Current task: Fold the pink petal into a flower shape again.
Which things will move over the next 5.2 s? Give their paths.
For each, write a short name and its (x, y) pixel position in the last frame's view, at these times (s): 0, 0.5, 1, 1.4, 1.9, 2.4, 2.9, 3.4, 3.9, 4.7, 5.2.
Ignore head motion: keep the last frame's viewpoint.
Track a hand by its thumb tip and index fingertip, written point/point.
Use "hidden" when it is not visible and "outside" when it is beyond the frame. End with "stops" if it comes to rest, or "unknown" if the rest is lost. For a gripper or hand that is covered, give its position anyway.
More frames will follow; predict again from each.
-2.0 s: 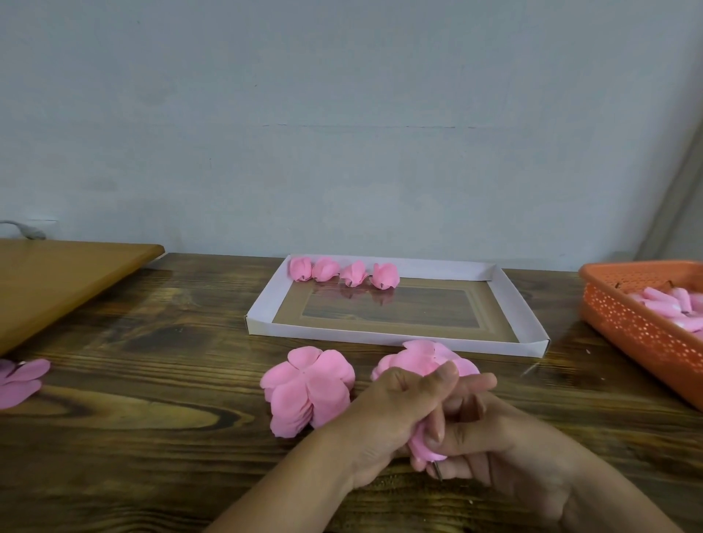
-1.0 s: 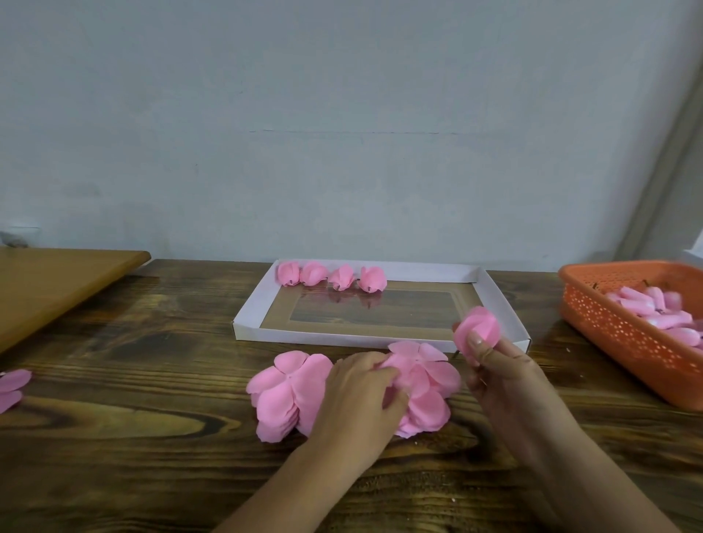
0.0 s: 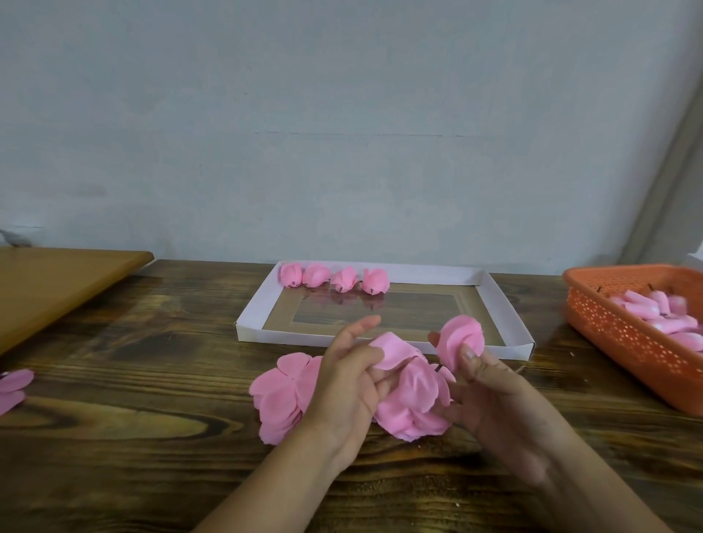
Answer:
pink rose bud on short stem: (460, 342) (464, 339) (452, 347) (457, 344) (447, 351) (432, 363) (421, 370) (429, 361) (428, 362) stops
pink lobed petal sheet: (411, 375) (420, 372) (412, 382) (409, 379) (417, 384) (409, 387) (406, 387) (414, 388) (417, 391) (416, 396) (418, 399)
left hand: (390, 354)/(384, 319) (404, 340)/(406, 335) (416, 359)/(425, 355) (408, 365)/(409, 362) (415, 370)/(417, 364) (412, 366)/(425, 366) (404, 355)/(419, 371) (404, 360)/(418, 379) (403, 351)/(416, 357) (400, 350)/(418, 363) (402, 347)/(419, 362)
right hand: (455, 348)/(420, 342) (461, 351)/(427, 343) (442, 357)/(417, 348) (447, 356)/(425, 339) (433, 363)/(417, 346) (418, 372)/(407, 349) (413, 385)/(402, 354) (421, 371)/(409, 356) (418, 377)/(415, 348) (419, 380)/(422, 356) (419, 386)/(417, 363)

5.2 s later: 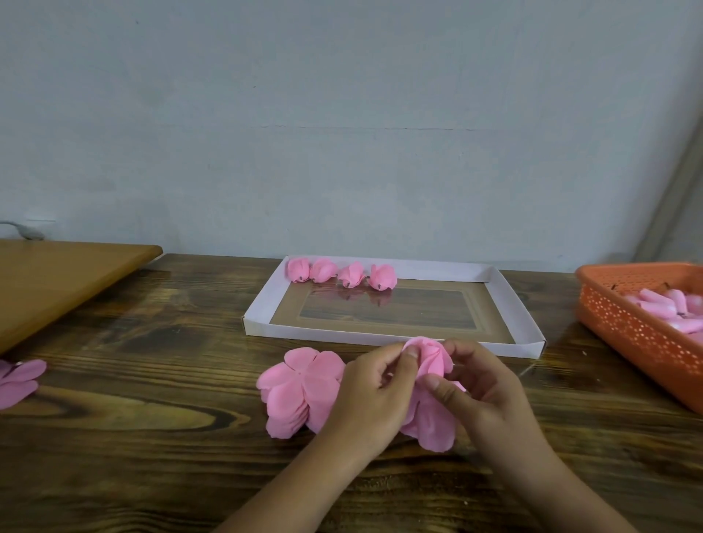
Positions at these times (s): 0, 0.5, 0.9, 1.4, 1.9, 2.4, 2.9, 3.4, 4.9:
pink rose bud on short stem: (432, 359) (443, 350) (441, 353) (439, 356) (448, 352) (440, 354) (438, 359) (430, 363) (392, 324)
pink lobed petal sheet: (429, 396) (431, 388) (420, 381) (426, 384) (433, 388) (428, 394) (426, 397) (428, 398) (406, 374)
left hand: (410, 343)/(427, 359) (417, 345)/(425, 326) (407, 351)/(404, 343) (405, 336)/(424, 344) (432, 351)/(435, 343) (431, 349)/(428, 341) (437, 361)/(429, 350) (431, 365)/(422, 358) (389, 325)/(388, 318)
right hand: (428, 383)/(426, 360) (445, 369)/(431, 344) (438, 372)/(427, 345) (434, 370)/(425, 346) (436, 365)/(428, 335) (427, 380)/(424, 340) (430, 390)/(423, 353) (418, 392)/(419, 348) (421, 384)/(402, 367)

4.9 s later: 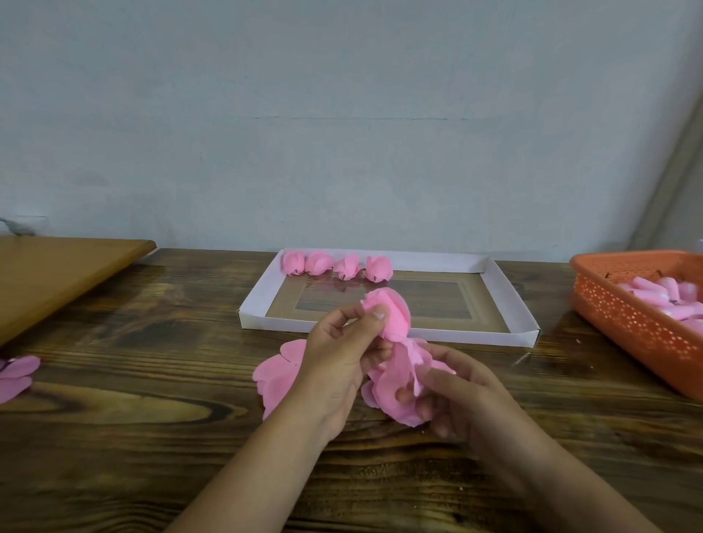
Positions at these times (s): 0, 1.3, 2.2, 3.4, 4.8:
pink rose bud on short stem: (387, 314) (384, 314) (403, 326) (431, 329) (433, 347)
pink lobed petal sheet: (401, 364) (409, 360) (420, 354) (442, 352) (446, 365)
left hand: (384, 315)/(383, 309) (382, 313)/(374, 310) (397, 327)/(394, 325) (439, 365)/(418, 329) (425, 355)/(423, 357)
right hand: (416, 373)/(397, 357) (402, 370)/(404, 371) (427, 381)/(402, 365) (431, 345)/(416, 363) (414, 371)/(417, 389)

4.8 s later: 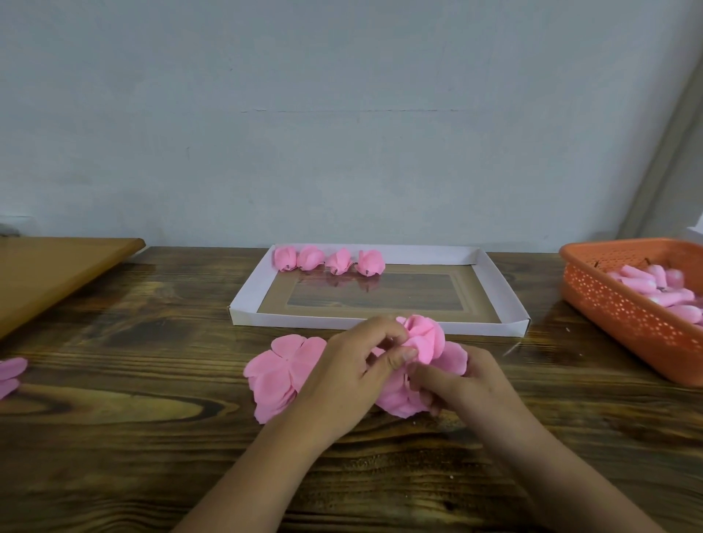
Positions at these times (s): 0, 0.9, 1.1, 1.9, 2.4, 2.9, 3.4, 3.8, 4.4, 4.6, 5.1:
pink rose bud on short stem: (422, 339) (420, 343) (418, 344) (400, 332) (404, 334) (412, 333) (410, 337) (405, 349) (425, 327) (411, 338) (389, 350)
pink lobed petal sheet: (435, 356) (439, 359) (438, 362) (419, 349) (414, 344) hidden hidden hidden hidden hidden hidden
left hand: (414, 347)/(412, 349) (429, 356)/(402, 297) (430, 357)/(406, 309) (399, 343)/(395, 312) (402, 345)/(398, 314) (415, 346)/(404, 319) (420, 353)/(404, 302) (403, 353)/(422, 317) (437, 359)/(410, 302) (458, 378)/(444, 330) (441, 362)/(437, 350)
right hand: (403, 363)/(406, 379) (399, 357)/(403, 373) (399, 366)/(399, 374) (410, 361)/(395, 371) (417, 344)/(397, 370) (416, 341)/(390, 338) (416, 349)/(406, 317) (413, 364)/(403, 324) (432, 343)/(412, 320) (419, 347)/(389, 337) (410, 379)/(376, 363)

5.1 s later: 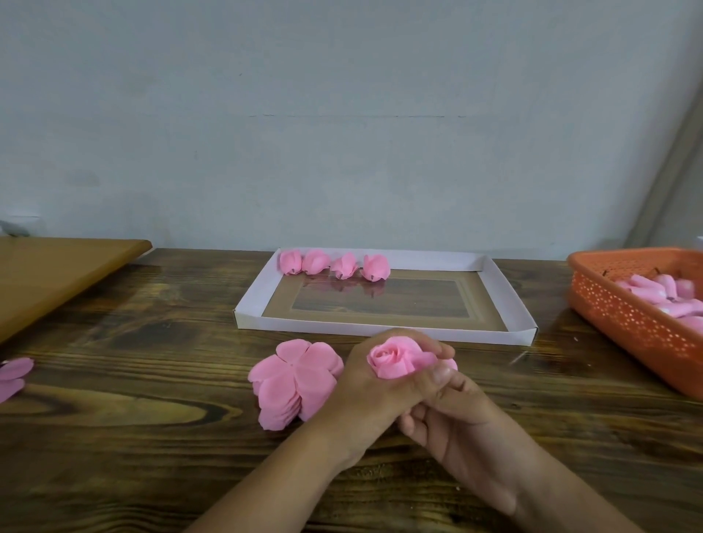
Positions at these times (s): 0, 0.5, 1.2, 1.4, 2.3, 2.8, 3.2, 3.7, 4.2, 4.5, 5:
pink rose bud on short stem: (397, 358) (413, 346) (394, 350) (395, 351) (401, 351) (403, 355) (406, 359) (400, 364) (401, 365) (391, 358) (385, 360)
left hand: (449, 372)/(445, 359) (436, 348)/(433, 328) (420, 330)/(446, 345) (421, 330)/(448, 347) (427, 335)/(428, 332) (439, 341)/(439, 334) (420, 330)/(442, 323) (418, 335)/(445, 332) (447, 342)/(454, 357) (415, 329)/(430, 350) (417, 331)/(421, 366)
right hand: (418, 389)/(383, 371) (417, 365)/(388, 345) (406, 370)/(386, 399) (399, 393)/(385, 406) (410, 365)/(382, 357) (425, 352)/(381, 356) (428, 352)/(379, 355) (418, 355)/(376, 360) (418, 354)/(378, 358) (406, 375)/(381, 376) (405, 393)/(405, 429)

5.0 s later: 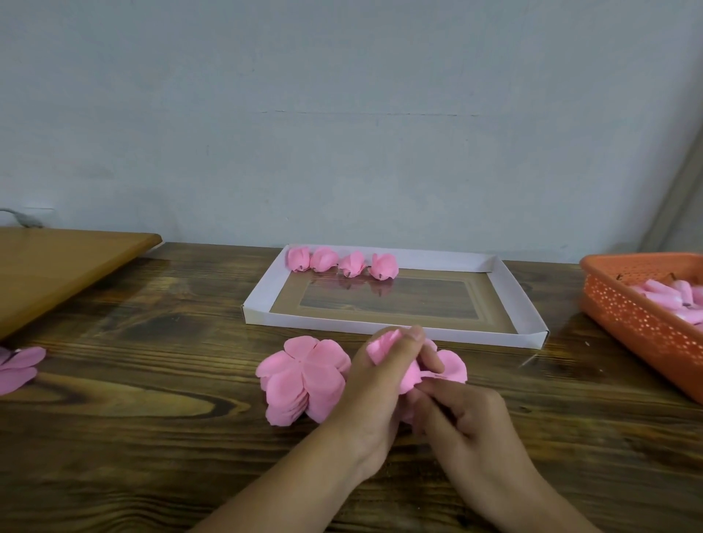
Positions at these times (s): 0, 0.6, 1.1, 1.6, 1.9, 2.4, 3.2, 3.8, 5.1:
pink rose bud on short stem: (395, 359) (392, 378) (396, 386) (388, 384) (391, 383) (385, 391) (402, 393) (398, 396) (394, 398)
left hand: (430, 331)/(432, 366) (396, 311)/(392, 345) (423, 322)/(399, 353) (394, 311)/(388, 334) (397, 316)/(394, 332) (370, 304)/(386, 321) (377, 309)/(410, 317) (378, 314)/(411, 331) (392, 314)/(412, 340)
right hand: (415, 393)/(414, 429) (398, 396)/(398, 423) (396, 404)/(416, 442) (384, 409)/(395, 435) (399, 411)/(418, 445) (384, 399)/(388, 443) (371, 404)/(383, 364) (383, 416)/(372, 386) (384, 420)/(378, 394)

